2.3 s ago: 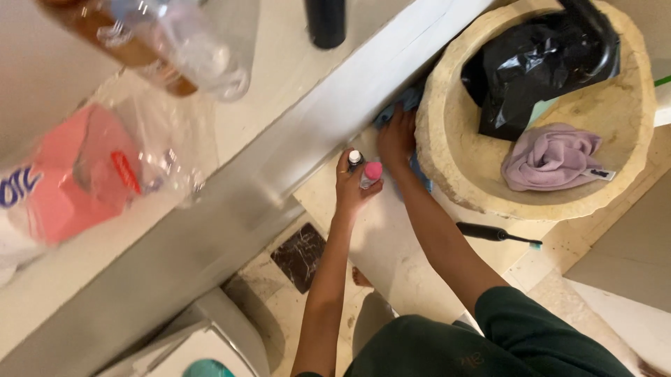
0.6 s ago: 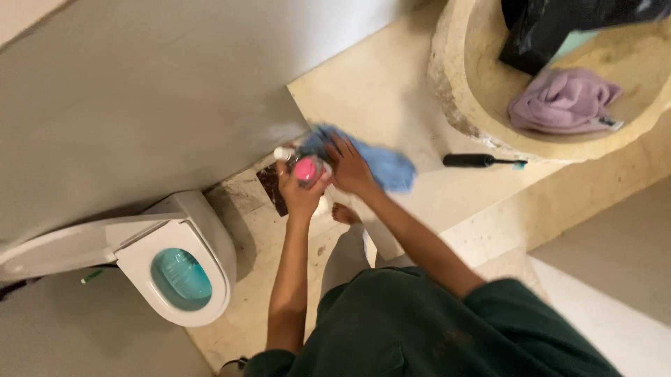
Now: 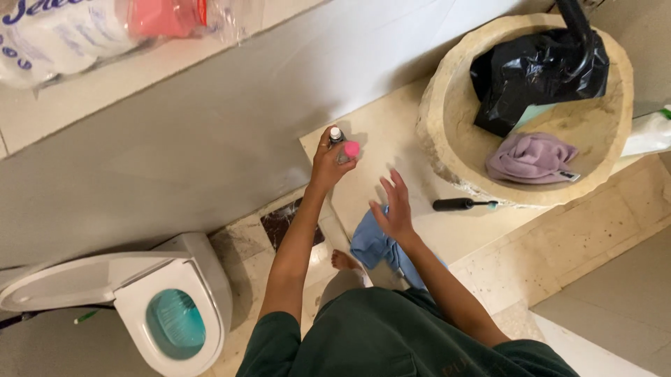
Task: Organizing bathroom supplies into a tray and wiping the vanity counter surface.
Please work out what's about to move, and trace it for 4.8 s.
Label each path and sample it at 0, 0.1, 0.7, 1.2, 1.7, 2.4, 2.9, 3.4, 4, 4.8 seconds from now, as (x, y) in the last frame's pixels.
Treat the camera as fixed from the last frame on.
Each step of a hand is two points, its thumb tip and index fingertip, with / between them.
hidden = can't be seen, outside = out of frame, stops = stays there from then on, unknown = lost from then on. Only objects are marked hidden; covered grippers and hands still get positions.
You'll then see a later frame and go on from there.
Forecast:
clear bottle with pink cap: (348, 153) (348, 146) (321, 139) (312, 125) (315, 125) (315, 126) (317, 129) stops
small dark bottle with white cap: (335, 137) (338, 132) (340, 130) (344, 128) (344, 128) (344, 132) (342, 133) (345, 128) (345, 120) (345, 120)
black electric toothbrush: (461, 204) (461, 204) (461, 204) (461, 204) (461, 204) (461, 204) (461, 204) (461, 204) (461, 204) (431, 187)
left hand: (356, 161)/(350, 143) (357, 155)/(351, 138) (332, 151)/(321, 133) (323, 138)/(305, 122) (316, 137)/(302, 126) (333, 166)/(315, 154) (324, 139)/(307, 122) (314, 139)/(310, 118) (315, 145)/(301, 125) (371, 196)/(361, 178)
right hand: (371, 202)/(380, 178) (363, 175)/(368, 154) (341, 132)/(335, 121) (369, 80)/(368, 70) outside (342, 127)/(341, 117) (341, 129)/(343, 118) (342, 138)/(352, 109) (353, 164)/(368, 141) (405, 188)/(415, 196)

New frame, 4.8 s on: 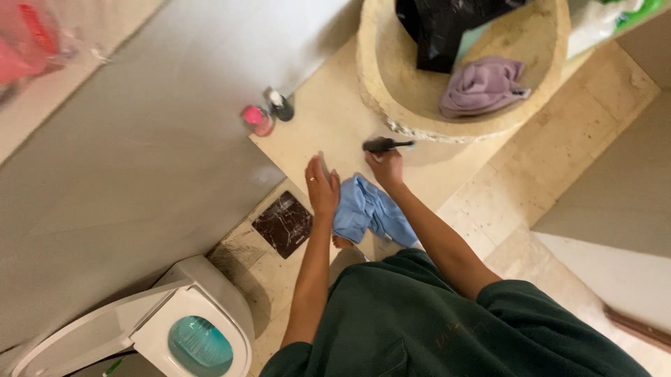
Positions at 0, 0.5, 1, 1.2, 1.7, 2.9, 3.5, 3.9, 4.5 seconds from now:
blue cleaning cloth: (369, 213) (369, 213) (369, 213) (369, 213) (358, 113) (445, 173) (429, 182) (432, 169) (409, 184)
black electric toothbrush: (385, 145) (296, 78) stops
black hair tie: hidden hidden hidden hidden hidden hidden (368, 159) (297, 126) (295, 128)
left hand: (333, 171)/(317, 156) (334, 167)/(327, 156) (332, 164)/(327, 155) (323, 165)/(318, 154) (326, 170)/(320, 157) (445, 152)/(443, 148) (383, 168)/(370, 158) (310, 137)/(302, 122) (319, 152)/(305, 137)
right hand: (365, 152)/(377, 157) (300, 103)/(306, 86) (297, 102)/(305, 85) (317, 146)/(326, 115) (324, 112)/(324, 88) (440, 193)/(437, 173) (428, 204)/(421, 179) (414, 183)/(408, 158) (377, 192)/(368, 168)

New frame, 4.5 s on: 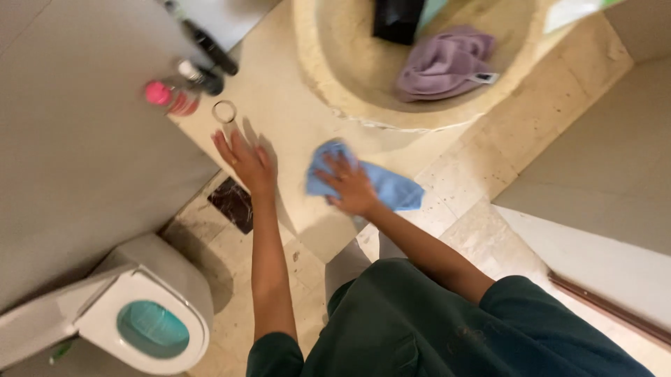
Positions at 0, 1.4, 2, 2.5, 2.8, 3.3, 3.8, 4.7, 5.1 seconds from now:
blue cleaning cloth: (362, 179) (545, 117) (433, 196) (376, 181) (374, 181) (362, 161) (390, 148) (413, 148) (413, 148)
white floss pick: hidden hidden hidden (235, 157) (206, 131) (211, 138) stops
white spray bottle: (571, 12) (571, 12) (571, 12) (571, 12) (571, 12) (571, 12) (571, 12) (568, 14) (526, 134)
green cleaner bottle with red cap: outside outside outside outside outside outside outside (616, 3) (563, 102)
left hand: (256, 146)/(235, 131) (500, 99)/(499, 98) (342, 171)/(342, 171) (253, 169)/(245, 160) (220, 148)/(212, 135) (231, 154)/(209, 143) (415, 165)/(391, 148) (568, 33)/outside (540, 141)/(509, 127)
right hand: (324, 193)/(314, 165) (533, 74)/(537, 67) (395, 174)/(391, 169) (352, 198)/(343, 169) (349, 195)/(341, 167) (340, 167)/(330, 143) (415, 150)/(406, 145) (579, 34)/(608, 8) (545, 137)/(561, 98)

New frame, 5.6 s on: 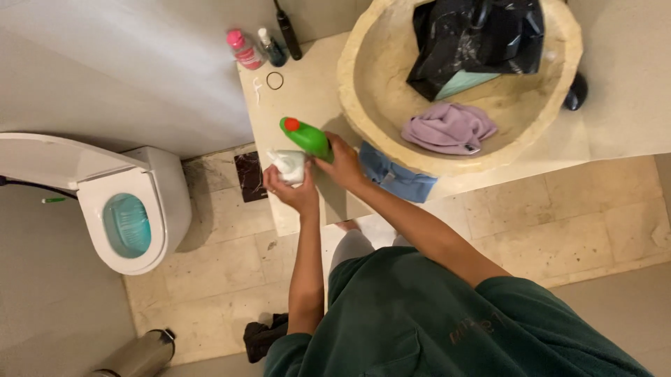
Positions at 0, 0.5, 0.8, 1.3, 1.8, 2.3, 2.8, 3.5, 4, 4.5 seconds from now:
blue cleaning cloth: (398, 176) (417, 179) (505, 182) (573, 171) (553, 174) (569, 196) (535, 251) (588, 267) (562, 271) (629, 234)
black hairbrush: (575, 91) (575, 91) (575, 91) (575, 91) (581, 97) (572, 171) (525, 265) (542, 280) (540, 246) (586, 260)
left hand: (309, 163)/(276, 167) (337, 202)/(310, 198) (412, 216)/(409, 205) (561, 119)/(523, 117) (592, 115)/(559, 104) (553, 215)/(530, 180) (518, 266)/(520, 236) (539, 282)/(530, 261) (512, 262)/(512, 233) (545, 278)/(532, 248)
right hand: (315, 159)/(326, 134) (389, 192)/(390, 177) (460, 181)/(465, 181) (526, 168)/(537, 155) (520, 170)/(530, 161) (557, 208)/(566, 186) (539, 252)/(546, 227) (579, 291)/(574, 254) (548, 293)/(552, 282) outside/(655, 194)

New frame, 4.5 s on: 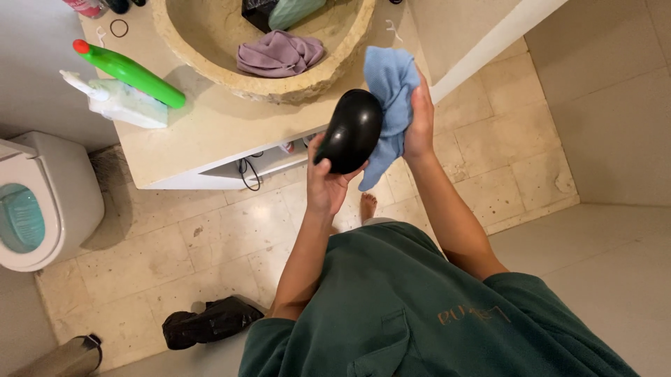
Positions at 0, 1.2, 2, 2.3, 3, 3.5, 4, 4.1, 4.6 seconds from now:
blue cleaning cloth: (389, 105) (367, 195) (394, 60) stops
black hairbrush: (349, 131) (330, 149) (311, 144) (317, 151) (314, 156) (317, 159) (316, 165) (311, 166) (318, 162)
left hand: (330, 161)/(327, 139) (307, 150)/(332, 136) (306, 151)/(301, 135) (313, 156)/(305, 139) (319, 161)/(298, 146) (299, 156)/(317, 144) (297, 160)/(324, 148) (292, 162)/(320, 147) (299, 154)/(318, 153)
right hand: (414, 89)/(404, 63) (342, 176)/(345, 143) (320, 173)/(328, 154) (330, 159)/(332, 161) (331, 169)/(333, 168) (346, 140)/(346, 143) (359, 104)/(359, 113) (368, 101)/(368, 108) (321, 148)/(330, 143)

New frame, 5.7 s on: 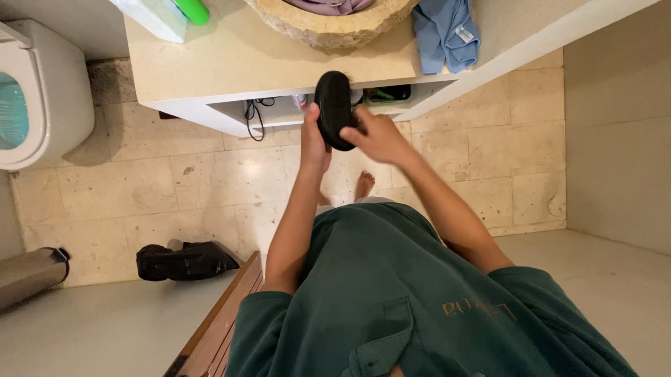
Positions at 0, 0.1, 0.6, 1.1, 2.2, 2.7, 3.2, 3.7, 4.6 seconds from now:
black hairbrush: (335, 110) (336, 111) (327, 112) (328, 122) (297, 127) (288, 128) (283, 125) (297, 118) (286, 124)
left hand: (311, 104)/(327, 98) (324, 106)/(326, 93) (310, 106)/(331, 101) (309, 114)/(334, 109) (269, 119)/(308, 113) (260, 118)/(299, 115) (257, 118)/(290, 111) (282, 119)/(286, 104) (265, 119)/(291, 111)
right hand: (346, 123)/(357, 122) (343, 126)/(354, 130) (397, 86)/(393, 102) (372, 71)/(369, 89) (364, 90)/(359, 98) (341, 98)/(340, 111) (323, 118)/(323, 129) (291, 137)/(304, 136) (301, 134)/(314, 137)

